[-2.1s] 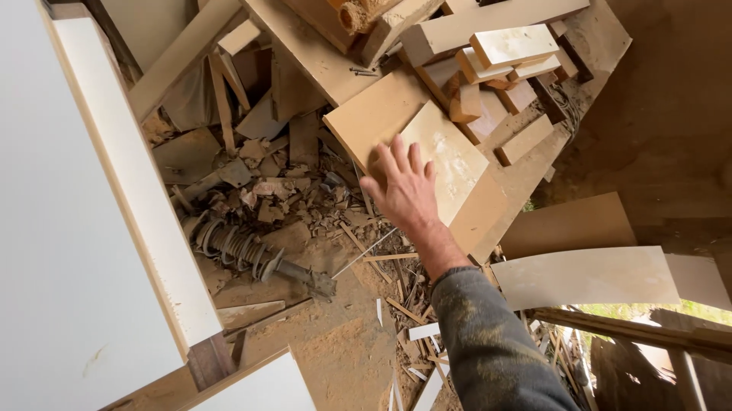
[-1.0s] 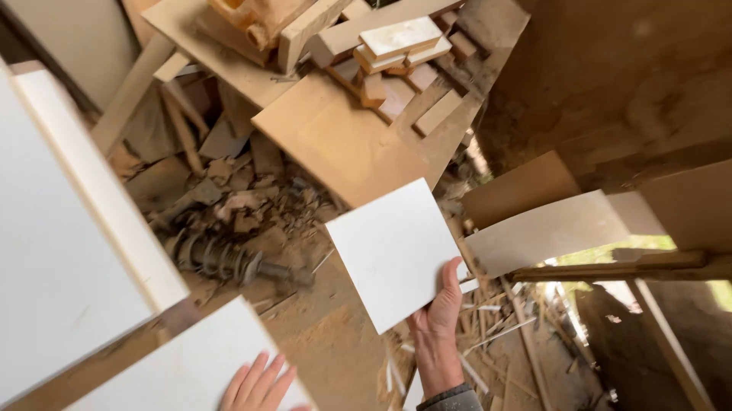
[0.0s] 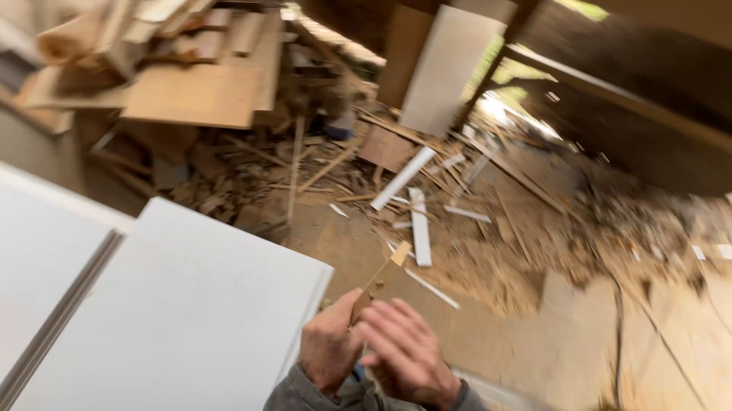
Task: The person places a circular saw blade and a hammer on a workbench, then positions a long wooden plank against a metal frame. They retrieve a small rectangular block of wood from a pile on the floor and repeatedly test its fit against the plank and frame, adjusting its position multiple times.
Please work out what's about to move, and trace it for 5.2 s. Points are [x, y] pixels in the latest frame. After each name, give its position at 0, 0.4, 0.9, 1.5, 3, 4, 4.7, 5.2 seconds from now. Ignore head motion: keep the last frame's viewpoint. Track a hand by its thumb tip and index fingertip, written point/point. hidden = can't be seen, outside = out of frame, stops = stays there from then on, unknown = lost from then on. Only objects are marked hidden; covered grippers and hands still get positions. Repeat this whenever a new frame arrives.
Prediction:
small square white-faced wooden board: [375, 283] [358, 287] [298, 281] [341, 311] outside outside outside outside
left hand: [362, 315]/[359, 290] [343, 301]/[344, 282] [258, 292]/[270, 276] [300, 316]/[329, 317] [563, 314]/[584, 331] outside outside outside
right hand: [360, 360]/[365, 323] [417, 282]/[458, 254] [364, 290]/[400, 276] [352, 389]/[360, 355] outside outside outside outside

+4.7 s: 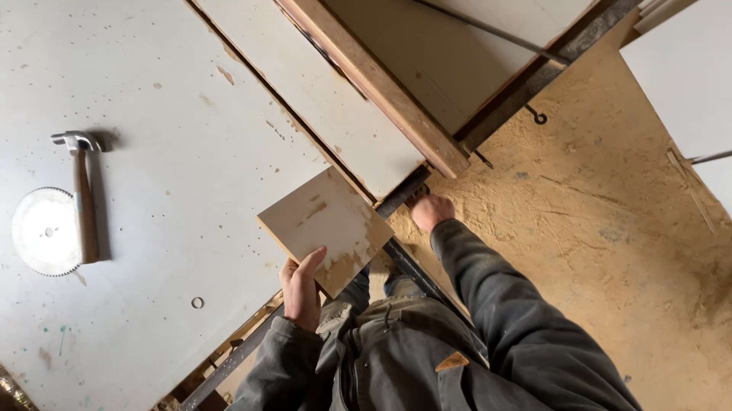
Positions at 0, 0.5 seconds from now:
small square white-faced wooden board: [325, 231] [329, 196]
left hand: [318, 251]/[320, 244] [331, 213]/[335, 208]
right hand: [423, 211]/[424, 218] [373, 256]/[380, 222]

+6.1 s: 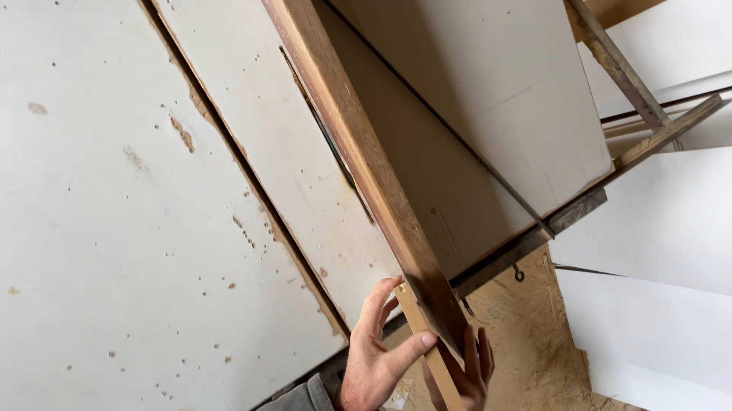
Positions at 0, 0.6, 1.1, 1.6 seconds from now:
small square white-faced wooden board: [430, 345] [416, 349] [412, 381] [243, 303]
left hand: [434, 333]/[401, 277] outside/[423, 355] outside/[373, 351] [267, 343]/[225, 319]
right hand: [422, 365]/[430, 347] [404, 345]/[421, 324] [409, 400]/[421, 367] [282, 322]/[301, 331]

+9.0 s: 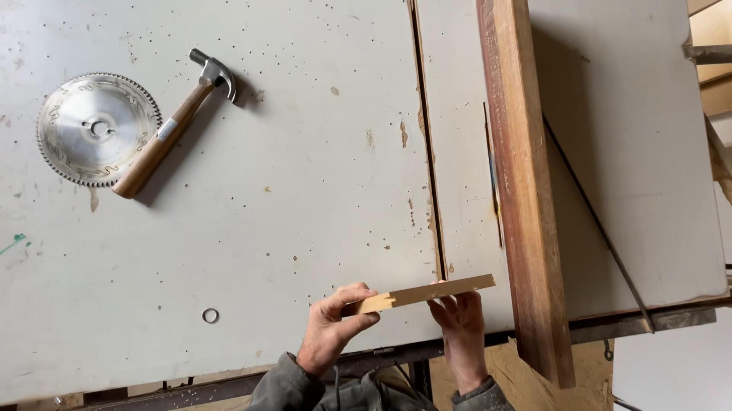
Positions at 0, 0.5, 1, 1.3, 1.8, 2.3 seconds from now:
small square white-faced wooden board: [419, 296] [434, 300] [416, 315] [485, 325] [480, 313] [480, 335]
left hand: [372, 316]/[374, 296] [382, 313]/[384, 293] [376, 302]/[382, 286] [466, 335]/[435, 245] [389, 238]/[403, 247] [459, 289]/[465, 301]
right hand: [434, 307]/[448, 284] [451, 318]/[460, 297] [468, 343]/[474, 331] [493, 354]/[504, 341] [479, 337]/[498, 319] [536, 378]/[581, 340]

